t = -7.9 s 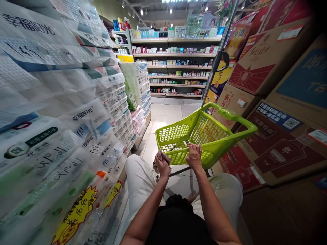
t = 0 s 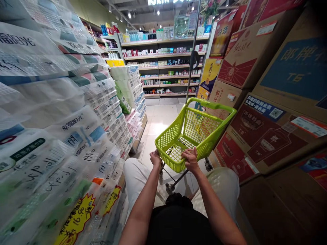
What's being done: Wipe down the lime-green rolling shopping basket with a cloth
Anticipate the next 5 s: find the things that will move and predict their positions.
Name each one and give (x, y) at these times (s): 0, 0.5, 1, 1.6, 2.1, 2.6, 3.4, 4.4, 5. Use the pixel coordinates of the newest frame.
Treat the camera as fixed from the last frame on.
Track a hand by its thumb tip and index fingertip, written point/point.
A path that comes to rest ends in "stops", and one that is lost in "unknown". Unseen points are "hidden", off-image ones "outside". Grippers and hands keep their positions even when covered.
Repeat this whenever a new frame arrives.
lime-green rolling shopping basket: (190, 136) (189, 136) (190, 136) (190, 136) (191, 136) (190, 136) (190, 135) (189, 133) (184, 133)
small pinkish-grey cloth: (156, 154) (160, 161) (161, 160) (161, 160) hidden hidden (172, 167) (160, 148) (161, 148)
left hand: (155, 148)/(155, 150) (159, 153)/(158, 157) stops
right hand: (186, 161)/(182, 161) (186, 162)/(182, 161) (186, 161)/(182, 161) (186, 161)/(182, 161) (186, 161)/(182, 161) (185, 160)/(180, 160) (185, 160)/(179, 159) (181, 156)/(176, 156) (186, 160)/(181, 159)

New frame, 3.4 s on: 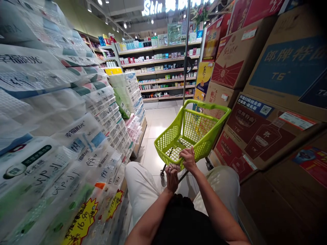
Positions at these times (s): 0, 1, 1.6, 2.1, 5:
lime-green rolling shopping basket: (188, 135) (187, 133) (182, 134) stops
small pinkish-grey cloth: (173, 167) (160, 149) (161, 150) (165, 152) (171, 159)
left hand: (175, 171)/(177, 170) (163, 151)/(166, 149) (165, 153)/(170, 151) (167, 154)/(171, 151) (171, 155)/(171, 155)
right hand: (185, 159)/(179, 159) (181, 156)/(176, 156) (186, 160)/(181, 159) (186, 161)/(179, 159) (190, 159)/(187, 159)

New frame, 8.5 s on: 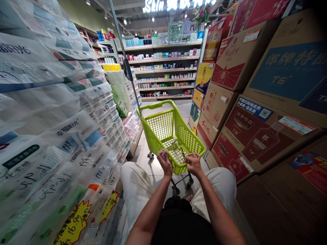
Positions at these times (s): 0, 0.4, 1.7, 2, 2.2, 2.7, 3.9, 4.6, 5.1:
small pinkish-grey cloth: (163, 155) (168, 164) (174, 157) (170, 151) (169, 148) (170, 151) (170, 148) (167, 144) (170, 144)
left hand: (165, 154)/(164, 154) (172, 165)/(171, 164) (176, 156)/(177, 154) (174, 151)/(176, 149) (173, 149)/(175, 148) (175, 152)/(176, 150) (174, 150)/(175, 148) (171, 145)/(172, 143) (172, 144)/(174, 142)
right hand: (189, 165)/(185, 164) (189, 165)/(186, 164) (184, 166)/(179, 163) (184, 167)/(182, 164) (186, 166)/(184, 165) (182, 164)/(182, 164) (177, 160)/(178, 159) (179, 155)/(179, 154) (181, 150)/(181, 147)

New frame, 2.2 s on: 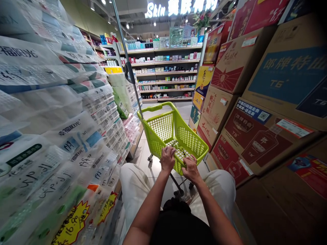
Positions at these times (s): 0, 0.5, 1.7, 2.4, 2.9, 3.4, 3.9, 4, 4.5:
small pinkish-grey cloth: (169, 150) (169, 153) (169, 149) (166, 146) (169, 145) (164, 145) (157, 142) (154, 141) (145, 138)
left hand: (173, 151)/(174, 150) (174, 154)/(175, 152) (173, 152)/(174, 150) (170, 147)/(171, 145) (172, 146)/(173, 144) (167, 145)/(169, 143) (161, 142)/(162, 140) (157, 140)/(158, 138) (149, 138)/(151, 135)
right hand: (185, 168)/(183, 167) (181, 166)/(181, 166) (176, 162)/(177, 161) (178, 157)/(179, 156) (180, 153)/(180, 149) (178, 153)/(178, 149) (171, 151)/(171, 146) (170, 151)/(169, 146) (163, 148)/(162, 143)

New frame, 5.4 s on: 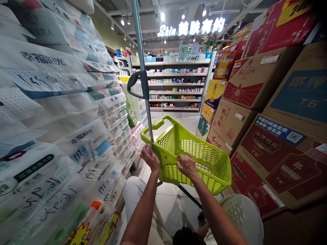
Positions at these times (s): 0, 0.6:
small pinkish-grey cloth: (147, 150) (157, 153)
left hand: (151, 150)/(149, 146) (162, 153)/(161, 151)
right hand: (179, 162)/(176, 158) (192, 159)/(186, 158)

